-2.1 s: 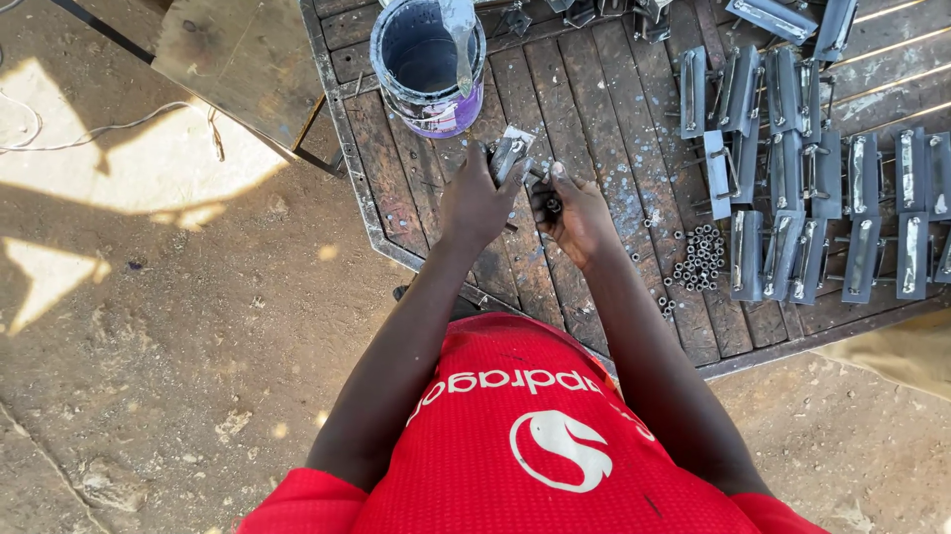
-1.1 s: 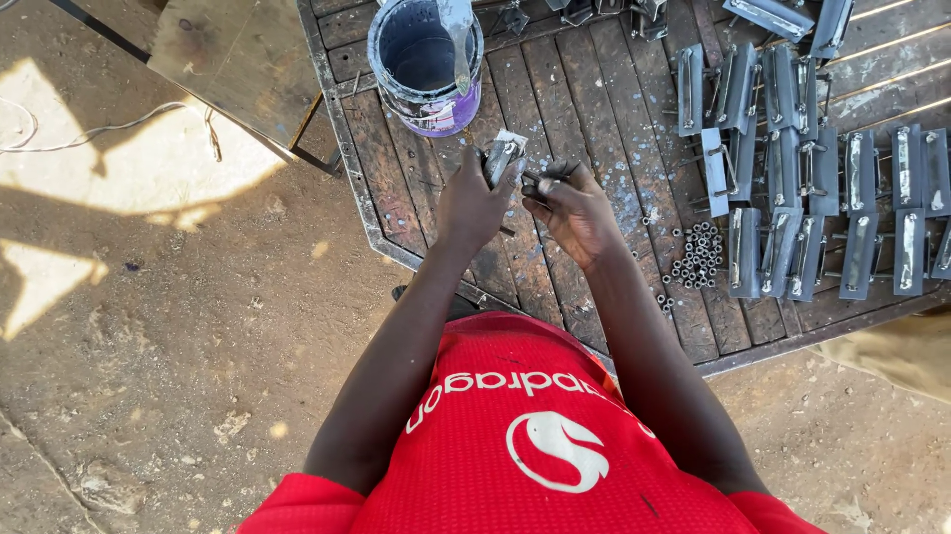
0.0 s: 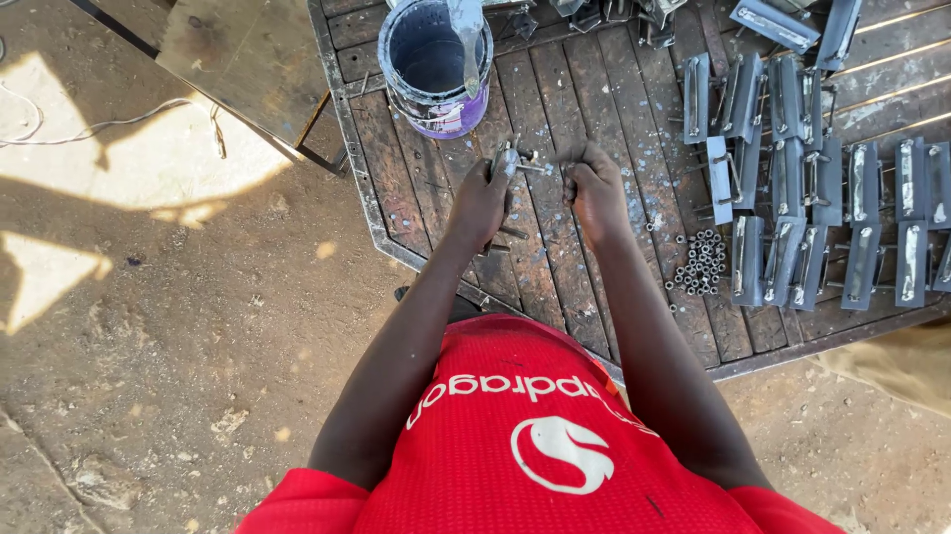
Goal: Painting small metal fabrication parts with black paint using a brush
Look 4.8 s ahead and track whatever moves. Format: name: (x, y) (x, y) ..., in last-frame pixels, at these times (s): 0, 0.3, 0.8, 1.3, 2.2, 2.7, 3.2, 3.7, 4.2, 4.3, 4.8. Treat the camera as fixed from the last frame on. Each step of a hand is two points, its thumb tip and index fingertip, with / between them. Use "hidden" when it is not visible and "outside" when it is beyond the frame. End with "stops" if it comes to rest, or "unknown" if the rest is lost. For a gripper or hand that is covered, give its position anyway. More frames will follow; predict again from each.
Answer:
metal angle bracket: (502, 181) (501, 183) (511, 187) (514, 186) (516, 187) (518, 193) (518, 194) (520, 193) (518, 203) (527, 205) (522, 210)
thin metal U-bolt: (510, 199) (510, 199) (516, 203) (517, 206) (519, 206) (520, 210) (520, 211) (523, 211) (525, 210) (532, 214) (533, 223)
left hand: (502, 157)/(507, 179) (505, 161)/(510, 184) (518, 160)/(517, 189) (523, 165)/(519, 190) (523, 164)/(522, 186) (528, 165)/(525, 187) (532, 166)/(529, 189) (525, 165)/(525, 187) (517, 169)/(512, 185) (524, 177)/(517, 184) (523, 197)/(518, 201)
right hand: (574, 171)/(559, 152) (567, 168)/(555, 153) (560, 164)/(550, 167) (554, 166)/(554, 156) (561, 174)/(560, 160) (565, 172)/(555, 169) (563, 171)/(555, 156) (570, 173)/(563, 167) (552, 187)/(550, 198) (528, 200)/(532, 205) (535, 219)/(538, 232)

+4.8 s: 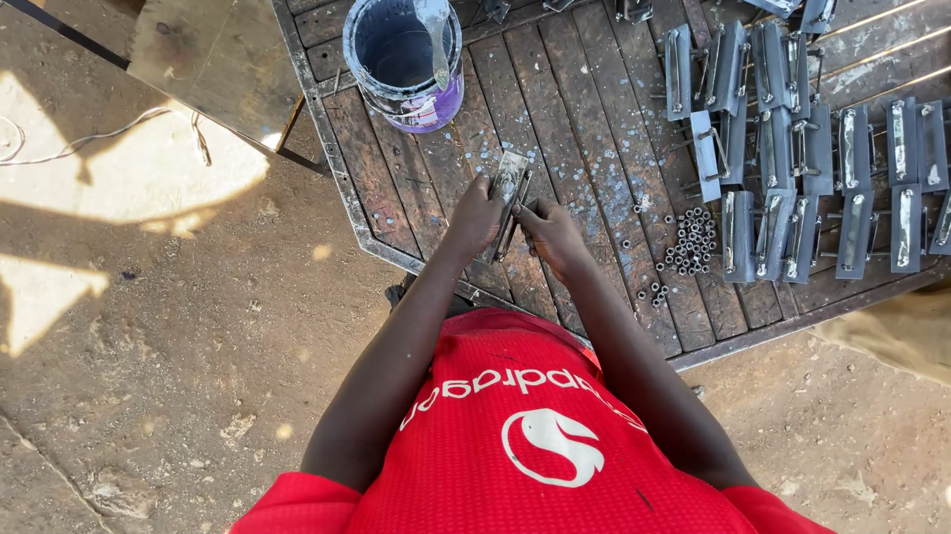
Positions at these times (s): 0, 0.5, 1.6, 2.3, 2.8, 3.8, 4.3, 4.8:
metal angle bracket: (504, 200) (448, 202) (472, 209) (482, 215) (504, 207) (455, 123) (315, 70) (292, 17)
paint brush with greenish handle: (434, 30) (434, 30) (434, 30) (434, 30) (434, 30) (434, 30) outside outside
thin metal U-bolt: (516, 212) (561, 221) (531, 157) stops
thin metal U-bolt: (514, 221) (577, 198) (561, 155) (572, 220) stops
left hand: (503, 187)/(500, 191) (441, 187)/(436, 189) (463, 202)/(464, 198) (469, 202)/(467, 200) (497, 195)/(493, 196) (439, 161)/(444, 161) (314, 129)/(322, 128) (285, 71)/(293, 71)
right hand: (516, 208)/(520, 221) (568, 206)/(570, 213) (534, 179)/(547, 168) (646, 223)/(645, 212) (600, 213)/(598, 205) (517, 142)/(519, 134) (449, 59)/(420, 46) outside

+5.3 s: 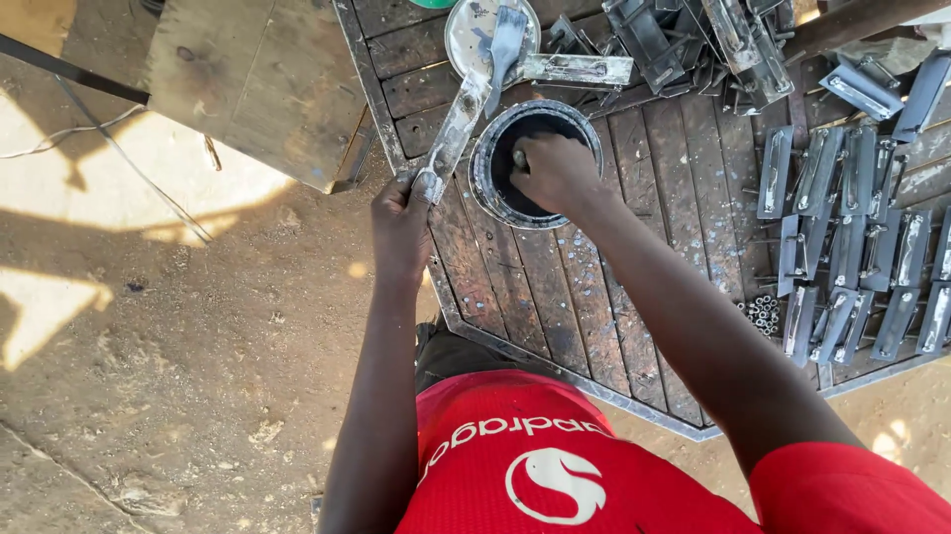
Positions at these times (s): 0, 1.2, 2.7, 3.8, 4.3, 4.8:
metal angle bracket: (455, 131) (448, 109) (453, 99) (471, 94) (485, 96) (492, 126)
paint brush with greenish handle: (523, 157) (514, 163) (541, 152) (580, 180) (619, 189) (608, 184)
left hand: (424, 180)/(432, 186) (414, 158)/(422, 165) (413, 146)/(423, 159) (437, 144)/(442, 151) (450, 140)/(458, 155) (458, 174)/(467, 183)
right hand: (513, 167)/(516, 153) (508, 165)/(505, 153) (538, 156)/(536, 149) (584, 183)/(586, 173) (630, 182)/(636, 180) (612, 179)/(621, 174)

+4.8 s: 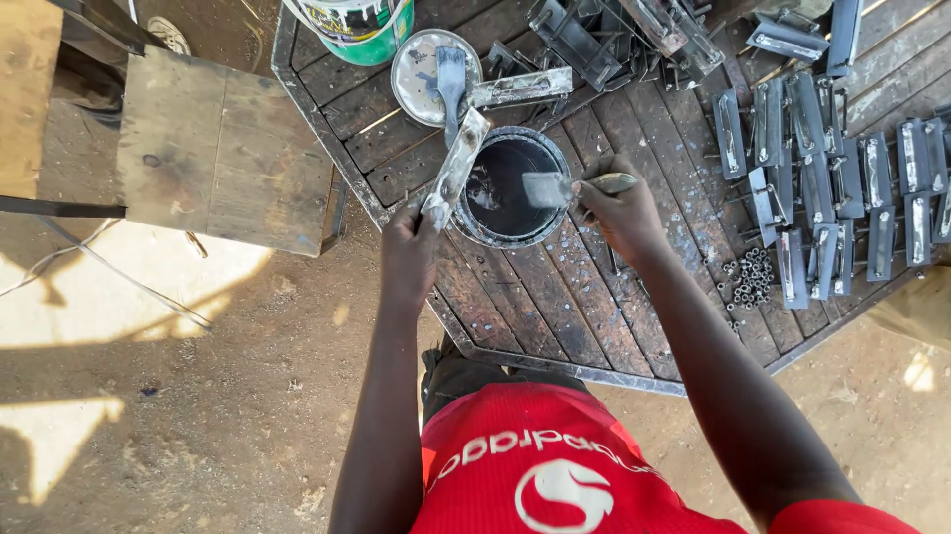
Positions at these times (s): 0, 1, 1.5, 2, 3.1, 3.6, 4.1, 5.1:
metal angle bracket: (456, 166) (515, 240) (570, 263) (590, 266) (583, 256) (598, 266) (602, 260) (595, 235)
paint brush with greenish handle: (576, 188) (655, 182) (661, 240) (686, 232) (693, 264) (736, 273) (743, 262) (711, 266)
left hand: (436, 217)/(446, 222) (489, 298)/(498, 296) (543, 277)/(557, 282) (547, 289)/(553, 284) (553, 282)/(561, 274) (559, 291)/(571, 290) (557, 289)/(570, 288) (538, 281)/(554, 285)
right hand: (579, 185)/(586, 178) (680, 160)/(662, 171) (681, 215)/(664, 228) (711, 213)/(698, 228) (713, 254)/(694, 260) (753, 271)/(753, 262) (757, 262)/(751, 252) (741, 259)/(729, 265)

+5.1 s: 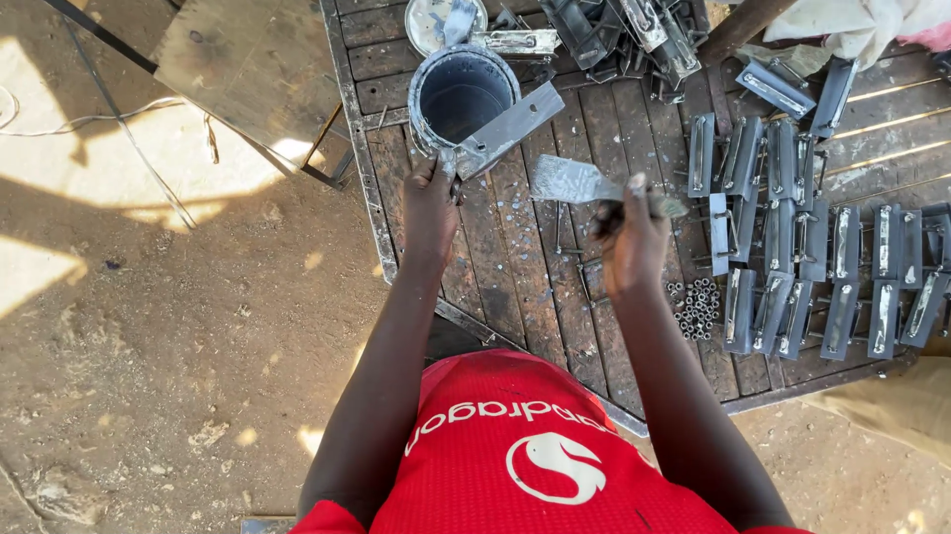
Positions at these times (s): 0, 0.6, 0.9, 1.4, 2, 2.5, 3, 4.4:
metal angle bracket: (507, 131) (510, 164) (525, 168) (525, 168) (530, 149) (540, 136) (539, 136) (549, 131)
paint brush with greenish handle: (606, 190) (605, 139) (631, 134) (627, 142) (634, 162) (626, 132) (634, 127) (680, 89)
left hand: (443, 160)/(458, 171) (464, 176)/(478, 182) (476, 173)/(490, 182) (469, 178)/(482, 188) (486, 182)/(483, 190) (500, 186)/(500, 190) (495, 183)/(494, 183) (505, 177)/(503, 163)
right hand: (634, 187)/(624, 193) (618, 122)/(616, 135) (642, 118)/(637, 134) (638, 122)/(640, 136) (644, 162)/(637, 149) (625, 149)/(626, 135) (637, 131)/(634, 116) (681, 100)/(677, 84)

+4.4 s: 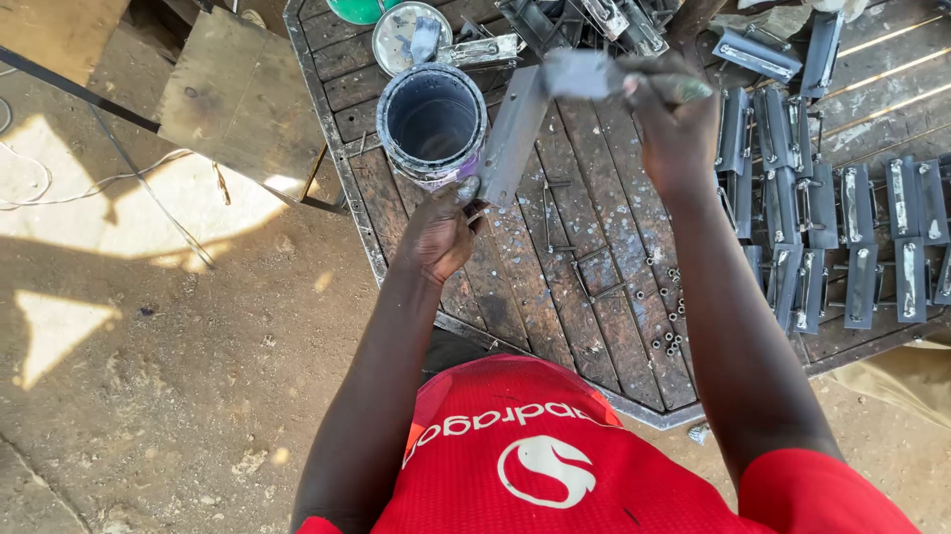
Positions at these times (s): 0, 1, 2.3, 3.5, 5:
metal angle bracket: (513, 136) (502, 151) (507, 202) (471, 200) (340, 140)
paint brush with greenish handle: (624, 80) (591, 137) (573, 194) (516, 205) (435, 91)
left hand: (475, 188)/(473, 174) (458, 190)/(472, 183) (492, 213)/(486, 218) (448, 220)/(456, 234) (311, 177)/(319, 177)
right hand: (628, 90)/(621, 75) (599, 119)/(594, 133) (525, 221)/(521, 203) (503, 202)/(502, 202) (436, 88)/(437, 100)

